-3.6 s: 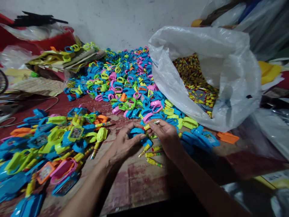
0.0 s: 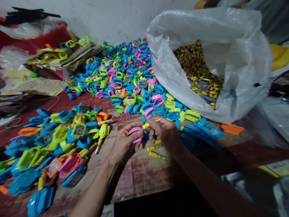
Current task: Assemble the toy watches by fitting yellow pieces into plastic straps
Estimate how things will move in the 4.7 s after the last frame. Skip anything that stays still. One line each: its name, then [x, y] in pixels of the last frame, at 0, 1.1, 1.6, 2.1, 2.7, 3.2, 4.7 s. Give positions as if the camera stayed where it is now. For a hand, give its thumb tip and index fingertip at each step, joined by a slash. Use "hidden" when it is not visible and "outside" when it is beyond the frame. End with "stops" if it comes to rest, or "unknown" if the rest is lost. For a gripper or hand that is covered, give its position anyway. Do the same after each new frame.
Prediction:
pink watch strap: [135, 134] [134, 136] [135, 138] [67, 115] stops
yellow pen-shaped piece: [148, 125] [147, 129] [148, 131] hidden hidden hidden hidden
blue watch strap: [151, 135] [151, 135] [151, 135] [151, 135] [150, 136] [142, 131] [137, 142]
yellow pen-shaped piece: [158, 142] [158, 142] [158, 142] [158, 142] [155, 135] [153, 130] [145, 135]
left hand: [143, 132]/[142, 125] [145, 135]/[146, 135] [148, 138]/[146, 138] [53, 116]/[86, 106] [145, 136]/[145, 134] [143, 129]/[142, 129] [139, 129]/[138, 142]
right hand: [148, 120]/[147, 127] [149, 127]/[147, 129] [148, 129]/[146, 132] [153, 130]/[151, 134] [156, 153]/[153, 156] [147, 134]/[147, 135] [146, 136]/[142, 135]

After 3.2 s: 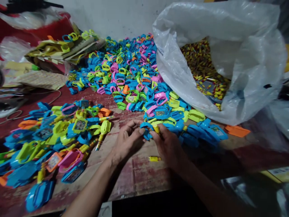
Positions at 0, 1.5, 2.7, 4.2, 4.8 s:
blue watch strap: [146, 129] [140, 140] hidden hidden hidden
yellow pen-shaped piece: [156, 128] [149, 133] hidden hidden hidden
yellow pen-shaped piece: [155, 159] [155, 159] [155, 159] [164, 133] [170, 143]
green watch strap: [122, 106] [122, 106] [121, 104] [150, 139] [154, 150]
left hand: [146, 127]/[145, 127] [142, 127]/[141, 140] [118, 107]/[119, 101] [157, 136]/[152, 136] [161, 149]/[160, 146]
right hand: [150, 132]/[150, 134] [150, 134]/[145, 133] [156, 161]/[146, 160] [162, 137]/[158, 132] [166, 146]/[163, 143]

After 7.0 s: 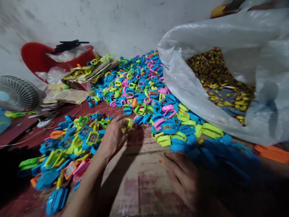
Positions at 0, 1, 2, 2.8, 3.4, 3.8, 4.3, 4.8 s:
yellow pen-shaped piece: hidden [173, 156] [173, 164] [174, 167] [172, 163] hidden hidden hidden
lime yellow watch strap: [128, 124] [155, 162] [154, 165] [157, 167] [154, 164] hidden hidden hidden
lime yellow watch strap: hidden [165, 140] [165, 140] [165, 140] [165, 140] [165, 140] [161, 137] [154, 153]
left hand: [133, 128]/[130, 130] [166, 165]/[167, 156] [165, 168]/[167, 161] [170, 170]/[169, 163] [167, 166]/[165, 165] unknown
right hand: [168, 163]/[157, 156] [172, 156]/[170, 156] [173, 165]/[170, 165] [177, 168]/[171, 169] [171, 164]/[165, 152] [171, 148]/[166, 149] [168, 135]/[164, 133] [168, 136]/[162, 130]

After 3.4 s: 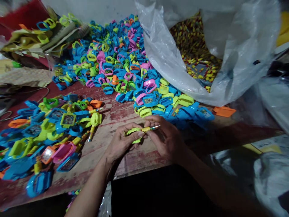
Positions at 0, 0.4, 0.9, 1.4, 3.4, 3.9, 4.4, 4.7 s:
pink watch strap: hidden hidden hidden hidden [123, 105] [117, 106] [124, 107] [125, 108]
lime yellow watch strap: [145, 112] [145, 112] [142, 111] [137, 127] stops
right hand: [149, 130]/[144, 120] [151, 119]/[146, 121] [148, 108]/[145, 108] [148, 109]/[142, 104] unknown

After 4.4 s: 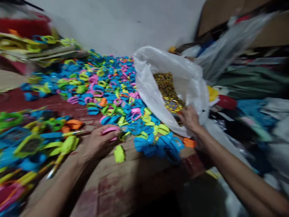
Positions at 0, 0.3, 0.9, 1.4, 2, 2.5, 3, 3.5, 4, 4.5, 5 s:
pink watch strap: [111, 132] [114, 134] [119, 139] [121, 141] [122, 144] [122, 146] [68, 116] [18, 119] stops
lime yellow watch strap: [119, 154] [119, 154] [119, 154] [119, 154] [119, 154] [119, 154] [119, 154] [126, 143] [117, 136] [116, 136] [119, 137]
yellow pen-shaped piece: hidden [150, 116] [135, 137] [136, 140] [136, 142] [136, 146] [64, 101] hidden hidden hidden hidden
left hand: [120, 131]/[119, 130] [129, 135]/[124, 132] [131, 142]/[129, 137] [135, 150]/[130, 145] [133, 150]/[131, 146] [134, 151]/[130, 151] [60, 105]/[75, 107] [131, 149]/[133, 139] [128, 135]/[125, 132] [127, 139]/[128, 131] [131, 139]/[129, 136]

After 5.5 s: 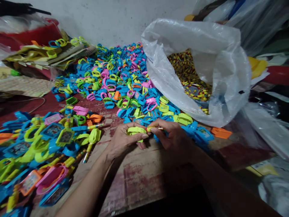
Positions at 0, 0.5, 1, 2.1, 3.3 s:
lime yellow watch strap: [137, 132] [138, 134] [141, 135] [141, 143] hidden
yellow pen-shaped piece: [154, 129] [150, 135] [153, 134] [154, 141] hidden
left hand: [150, 135]/[147, 132] [149, 136]/[149, 137] [149, 138]/[150, 137] [153, 141]/[151, 146] [123, 112]/[124, 111]
right hand: [151, 128]/[149, 133] [152, 132]/[150, 138] [153, 133]/[151, 138] [154, 139]/[152, 146] [143, 117]/[141, 119]

